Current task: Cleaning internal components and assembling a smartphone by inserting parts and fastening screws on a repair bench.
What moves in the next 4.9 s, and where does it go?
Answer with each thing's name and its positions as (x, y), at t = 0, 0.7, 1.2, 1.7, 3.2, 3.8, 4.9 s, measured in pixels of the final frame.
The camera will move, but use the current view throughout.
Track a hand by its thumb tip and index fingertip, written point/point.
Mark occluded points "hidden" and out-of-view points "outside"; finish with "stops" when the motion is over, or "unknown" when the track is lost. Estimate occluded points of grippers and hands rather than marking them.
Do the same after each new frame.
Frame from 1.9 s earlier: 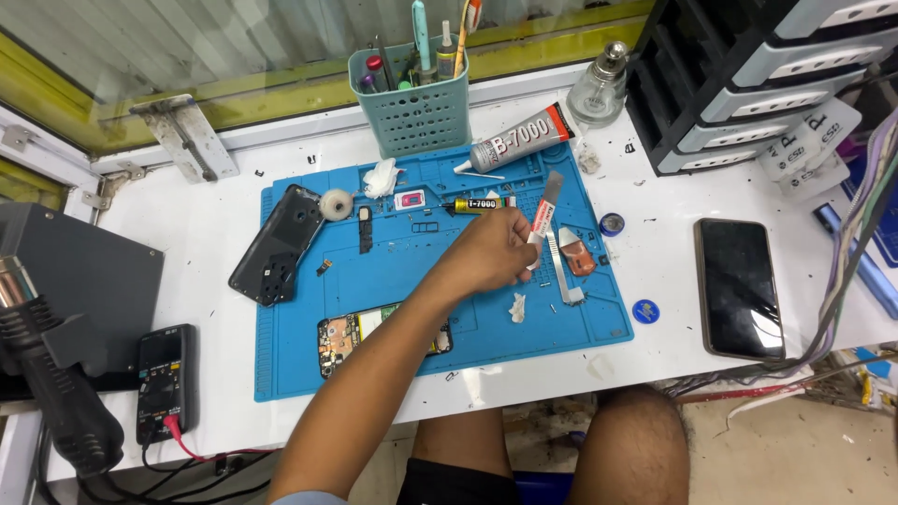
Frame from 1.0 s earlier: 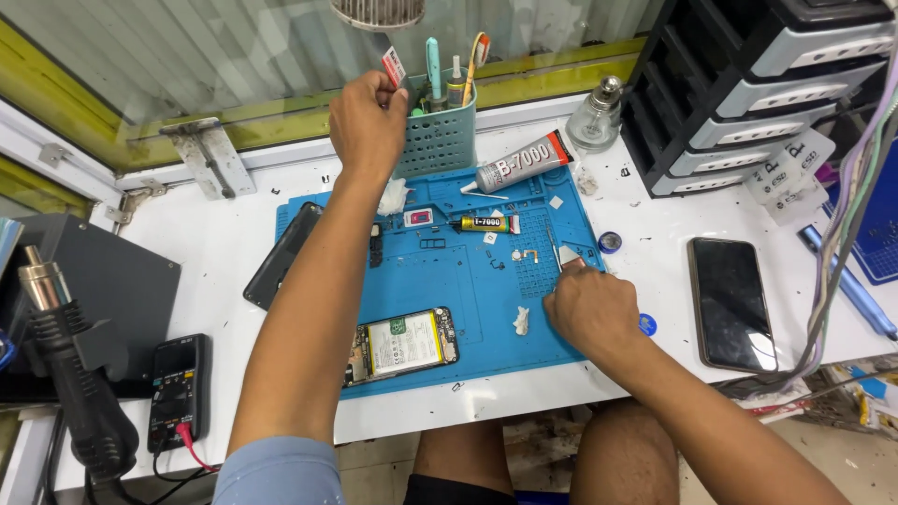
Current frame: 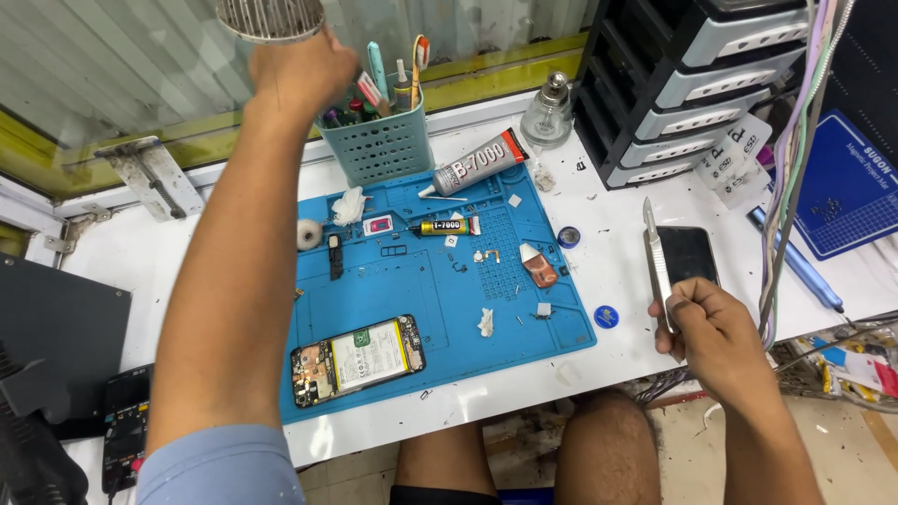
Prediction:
silver scalpel: (657, 264) (694, 214) (683, 167) (700, 171) (691, 138) hidden hidden
opened smartphone with exposed battery: (358, 361) (358, 361) (358, 361) (357, 360) (360, 357) (363, 356) (386, 357)
grey-fronted plastic drawer: (723, 84) (723, 84) (723, 84) (723, 84) (693, 152) (700, 112) (705, 112)
left hand: (333, 50)/(326, 67) (333, 90)/(311, 105) (474, 224)/(451, 198) (317, 368)/(312, 356) (343, 396)/(316, 336) (354, 400)/(340, 333) (370, 397)/(364, 328)
right hand: (675, 298)/(666, 313) (701, 251)/(686, 255) (678, 191)/(673, 204) (670, 183)/(677, 177) (716, 149)/(707, 141) (658, 166)/(684, 139) (486, 335)/(473, 308)

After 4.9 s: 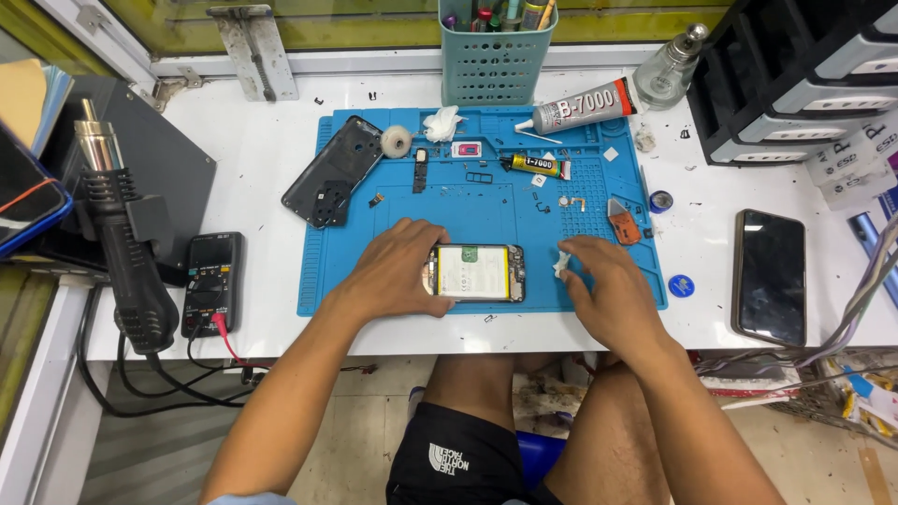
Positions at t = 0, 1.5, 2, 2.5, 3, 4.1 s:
small black speaker module: (420, 171) (518, 245) (538, 252) (513, 269) stops
left hand: (445, 306)/(447, 241) (522, 253)/(504, 255) (494, 222)/(489, 229) (487, 227)/(480, 237) (492, 241)/(486, 245) (495, 249)/(491, 248)
right hand: (570, 272)/(561, 244) (531, 251)/(525, 234) (540, 242)/(539, 216) (514, 256)/(503, 234) (511, 256)/(505, 230) (513, 277)/(508, 241)

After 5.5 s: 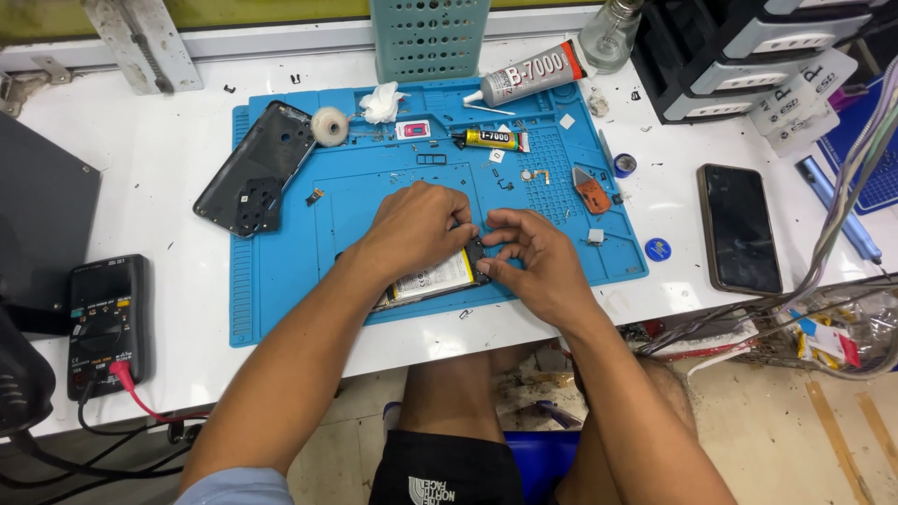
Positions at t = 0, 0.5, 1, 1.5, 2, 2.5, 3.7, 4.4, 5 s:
opened smartphone with exposed battery: (428, 278) (429, 280) (432, 278) (433, 278) (430, 281) (434, 280) (427, 283) (412, 269) (377, 268)
left hand: (463, 230)/(465, 235) (466, 235)/(470, 233) (468, 246)/(469, 229) (468, 247)/(469, 227) (468, 246)/(468, 227) (466, 246)/(465, 234) (469, 249)/(469, 239) (456, 247)/(456, 248) (455, 257)/(451, 265)
right hand: (484, 266)/(488, 217) (492, 260)/(492, 225) (489, 257)/(487, 242) (498, 267)/(487, 254) (496, 278)/(486, 255) (496, 274)/(487, 250) (498, 281)/(490, 264) (514, 245)/(511, 260) (409, 134)/(410, 141)

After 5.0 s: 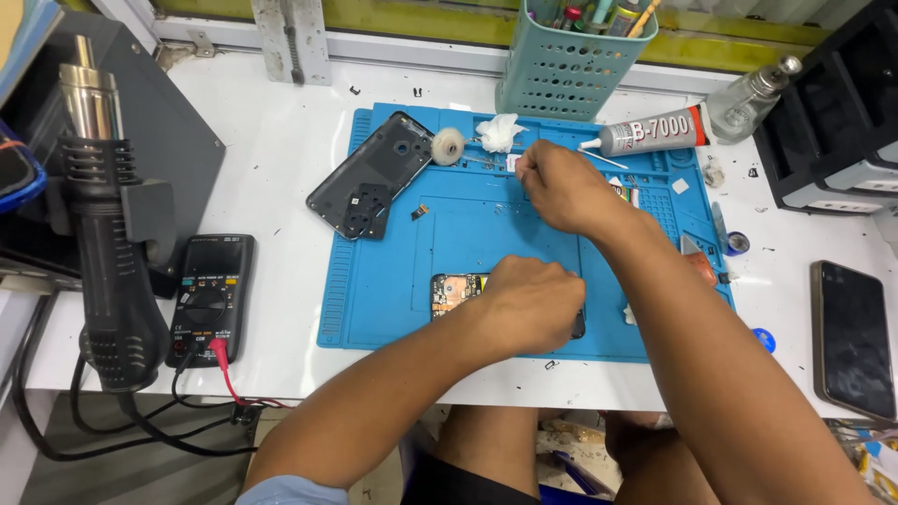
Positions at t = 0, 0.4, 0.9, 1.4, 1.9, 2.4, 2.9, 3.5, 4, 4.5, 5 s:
opened smartphone with exposed battery: (470, 297) (468, 294) (519, 319) (513, 325) (463, 294) (473, 291) (508, 308) stops
left hand: (557, 306)/(550, 313) (559, 309)/(550, 313) (565, 291)/(557, 293) (572, 311)/(579, 312) (571, 323)/(564, 335) (611, 321)/(589, 335) (550, 219)/(554, 223) (480, 156)/(484, 150) (522, 183)/(534, 185) (533, 202)/(546, 203) (535, 194)/(544, 186)
right hand: (531, 172)/(528, 179) (501, 150)/(492, 150) (611, 208)/(598, 197) (671, 346)/(664, 337) (674, 348)/(664, 339) (669, 349)/(661, 340) (667, 352)/(659, 346) (673, 353)/(662, 346) (676, 362)/(665, 354) (671, 302)/(661, 295) (565, 5)/outside

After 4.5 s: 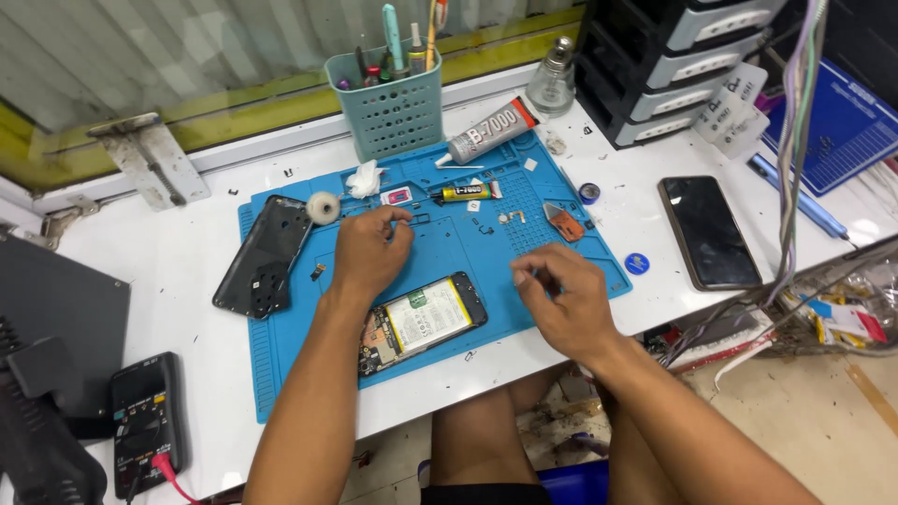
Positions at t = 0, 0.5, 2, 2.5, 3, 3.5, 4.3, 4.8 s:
silver precision screwdriver with red cap: (373, 74) hidden (441, 237) (434, 236) (430, 245) (434, 245) (477, 241) (440, 275)
left hand: (402, 227)/(413, 224) (397, 220)/(406, 211) (325, 195)/(337, 187) (330, 193)/(343, 188) (333, 196)/(344, 188) stops
right hand: (520, 265)/(509, 262) (358, 70)/(357, 51) (467, 256)/(464, 246) (458, 253)/(453, 244) (456, 263)/(451, 255) (461, 262)/(457, 254) (503, 260)/(499, 251) (472, 289)/(466, 279)

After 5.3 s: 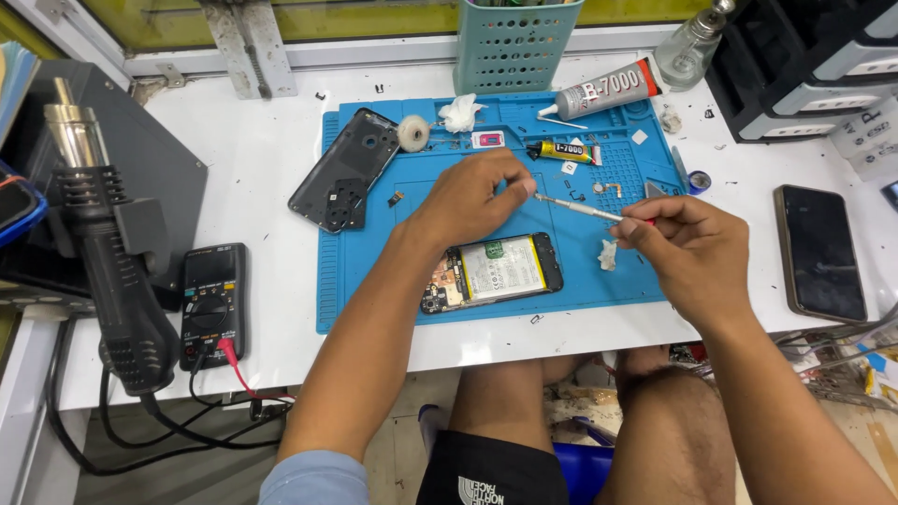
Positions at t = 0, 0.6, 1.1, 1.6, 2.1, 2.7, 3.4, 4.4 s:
silver precision screwdriver with red cap: (589, 210) (645, 198) (648, 216) (662, 226) (668, 230) (670, 234) (679, 233) (622, 244)
left hand: (525, 185)/(527, 196) (580, 218)/(592, 215) (582, 227)/(584, 217) (594, 225)/(593, 226) (586, 216)/(592, 236) (591, 222)/(588, 245) (600, 235)/(601, 250) (550, 255)/(546, 237)
right hand: (624, 223)/(629, 216) (656, 190)/(699, 156) (664, 208)/(701, 183) (681, 221)/(716, 200) (684, 228)/(724, 205) (680, 235)/(729, 208) (666, 236)/(762, 204) (610, 248)/(674, 202)

